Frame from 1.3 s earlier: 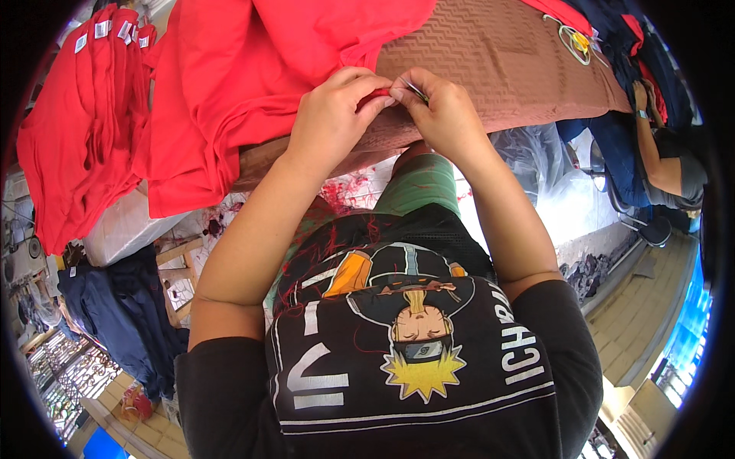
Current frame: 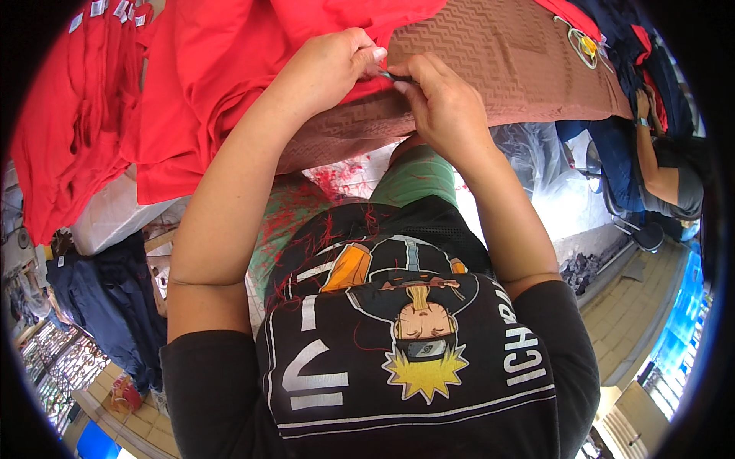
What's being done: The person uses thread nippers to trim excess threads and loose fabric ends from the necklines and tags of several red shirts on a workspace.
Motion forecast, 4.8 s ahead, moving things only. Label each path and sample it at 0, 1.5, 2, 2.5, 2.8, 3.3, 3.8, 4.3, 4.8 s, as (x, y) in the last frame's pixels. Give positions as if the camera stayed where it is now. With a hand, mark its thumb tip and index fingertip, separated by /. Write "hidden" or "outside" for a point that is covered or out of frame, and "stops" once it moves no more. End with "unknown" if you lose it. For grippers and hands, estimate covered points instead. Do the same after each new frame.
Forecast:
red sleeveless shirt: (247, 57) (249, 59) (270, 24) (255, 57) (253, 59) (254, 51) (251, 59) (249, 61) (213, 23)
thread nippers: (400, 78) (403, 89) (443, 79) (407, 91) (395, 92) (391, 89) (390, 93) (393, 96) (437, 68)
left hand: (386, 54)/(370, 65) (378, 73)/(370, 73) (351, 89)/(329, 117) (348, 94)/(359, 81) (346, 90)/(343, 84) (360, 126)/(348, 122) (357, 99)/(352, 88) (353, 76)/(346, 83) (338, 107)/(326, 118)
right hand: (402, 85)/(401, 72) (407, 100)/(409, 85) (438, 88)/(439, 72) (402, 96)/(400, 81) (389, 99)/(388, 88) (390, 93)/(385, 76) (387, 97)/(385, 87) (390, 103)/(387, 91) (425, 78)/(425, 56)

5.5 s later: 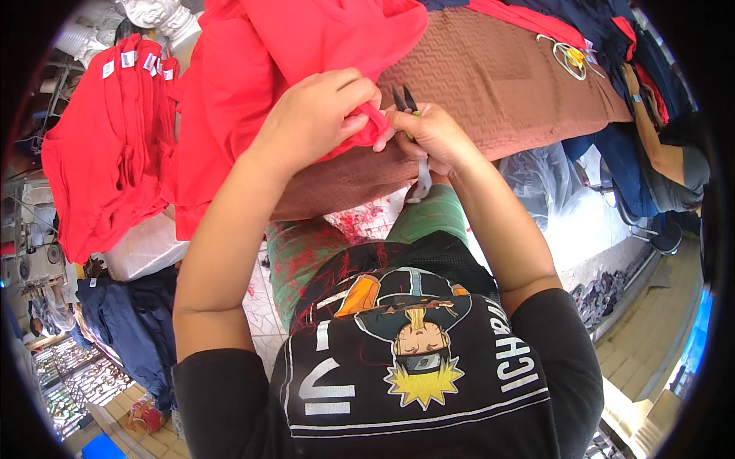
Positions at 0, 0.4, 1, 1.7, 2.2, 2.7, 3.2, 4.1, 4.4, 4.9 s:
red sleeveless shirt: (276, 63) (278, 80) (276, 69) (278, 35) (338, 31) outside (338, 63) stops
thread nippers: (408, 106) (437, 99) (437, 124) (476, 36) outside hidden (569, 130) (482, 117) (434, 67) (452, 56)
left hand: (358, 120)/(365, 103) (376, 148)/(364, 127) (392, 114)/(381, 90) (404, 29)/(399, 0) (129, 32)/(128, 18) unknown
right hand: (383, 103)/(379, 125) (405, 89)/(396, 102) (402, 126)/(402, 136) (430, 22)/(448, 52) unknown

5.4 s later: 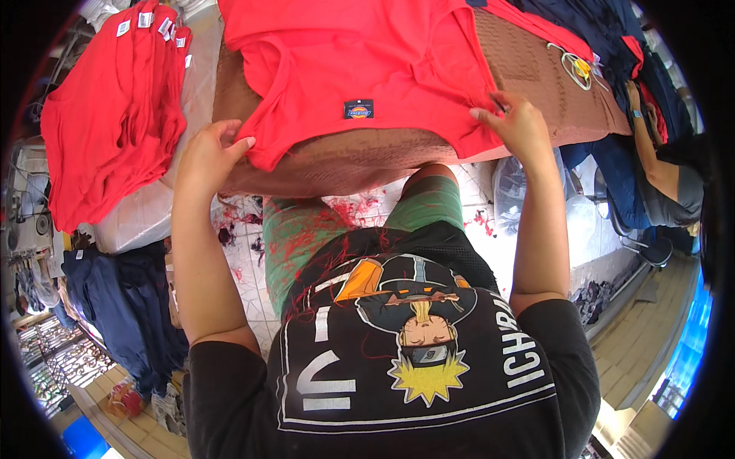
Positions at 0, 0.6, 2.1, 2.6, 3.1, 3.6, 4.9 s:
red sleeveless shirt: (362, 52) (373, 50) (373, 56) (373, 54) (379, 52) stops
thread nippers: (500, 107) (556, 102) (443, 81) (437, 72) (412, 93) (426, 78) (423, 105)
left hand: (251, 141)/(235, 126) (297, 113)/(286, 101) (352, 116)/(359, 92) (396, 105)/(384, 92) (377, 82)/(376, 85) (290, 84)/(327, 118) (376, 103)/(385, 72)
right hand: (476, 110)/(492, 103) (544, 93)/(552, 95) (425, 85)/(434, 78) (421, 70)/(432, 55) (409, 97)/(407, 86) (418, 85)/(421, 70) (402, 105)/(402, 92)

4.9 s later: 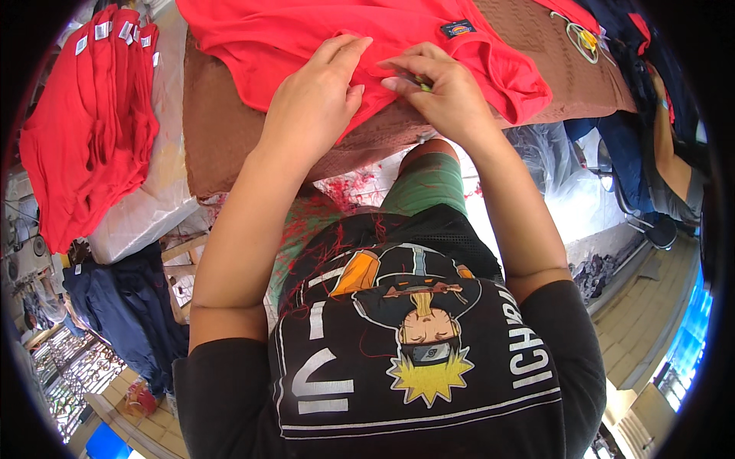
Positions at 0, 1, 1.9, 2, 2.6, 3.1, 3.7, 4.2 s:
red sleeveless shirt: (356, 23) (355, 25) (368, 36) (368, 37) (369, 46) (361, 52) stops
thread nippers: (413, 80) (402, 83) (434, 88) (435, 85) (478, 154) (422, 138) (397, 119) (417, 90)
left hand: (358, 82)/(366, 46) (363, 76)/(364, 76) (351, 101)/(347, 91) (347, 101)/(345, 92) (361, 114)/(348, 96) (362, 139)/(362, 136) (368, 130)/(363, 125) (344, 164)/(351, 154)
right hand: (388, 82)/(388, 67) (390, 90)/(386, 82) (399, 94)/(398, 93) (404, 91)/(403, 93) (450, 171)/(443, 163) (417, 160)/(413, 124) (413, 125)/(402, 110) (424, 102)/(418, 80)

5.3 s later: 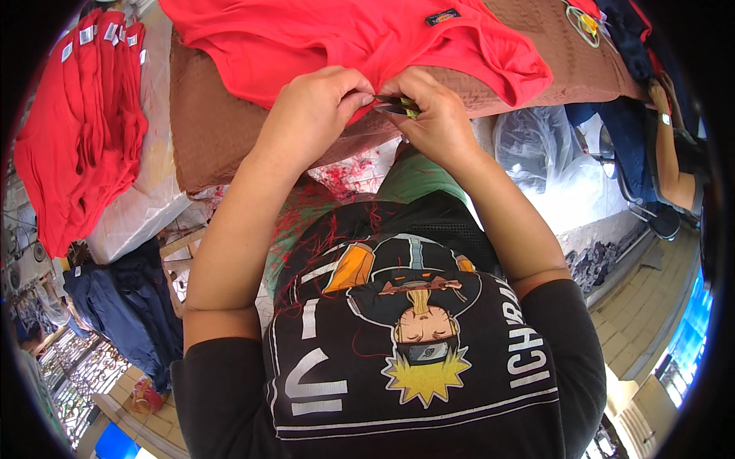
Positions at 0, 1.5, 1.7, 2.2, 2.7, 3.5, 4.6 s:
thread nippers: (397, 107) (401, 101) (411, 96) (400, 96) (400, 90) (449, 72) (428, 83)
left hand: (359, 97)/(355, 88) (371, 88)/(368, 89) (370, 86)/(367, 88) (372, 87)/(367, 88) (372, 84)/(367, 82) (357, 94)/(365, 65) (358, 84)/(360, 64)
right hand: (392, 111)/(386, 92) (389, 106)/(393, 88) (396, 103)/(399, 87) (394, 101)/(398, 90) (401, 97)/(403, 84) (417, 83)/(418, 84) (397, 90)/(399, 78)

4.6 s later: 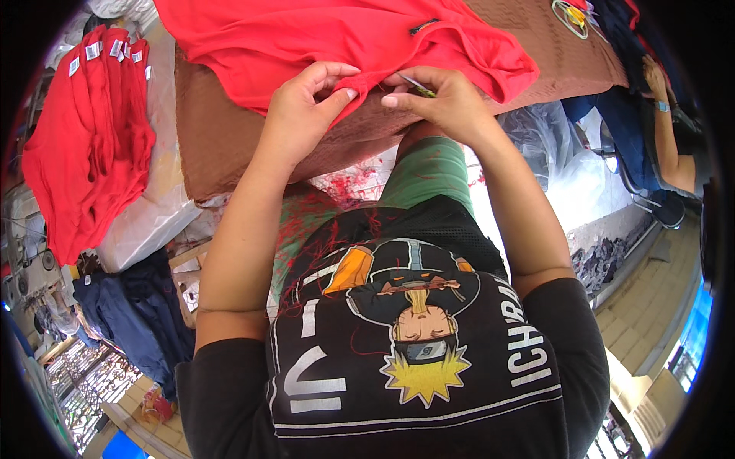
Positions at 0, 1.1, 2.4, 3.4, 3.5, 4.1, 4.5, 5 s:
thread nippers: (418, 86) (405, 74) (426, 98) (418, 104) (411, 104) (423, 98) (475, 73) (428, 86)
left hand: (351, 91)/(352, 72) (363, 95)/(361, 70) (384, 92)/(374, 98) (381, 89)/(377, 93) (379, 89)/(376, 93) (375, 114)/(365, 118) (240, 123)/(245, 119) (337, 99)/(345, 79)
right hand: (388, 95)/(390, 84) (383, 81)/(379, 65) (419, 107)/(415, 93) (405, 114)/(403, 102) (398, 114)/(397, 101) (424, 108)/(421, 93) (461, 83)/(457, 64) (404, 92)/(398, 63)

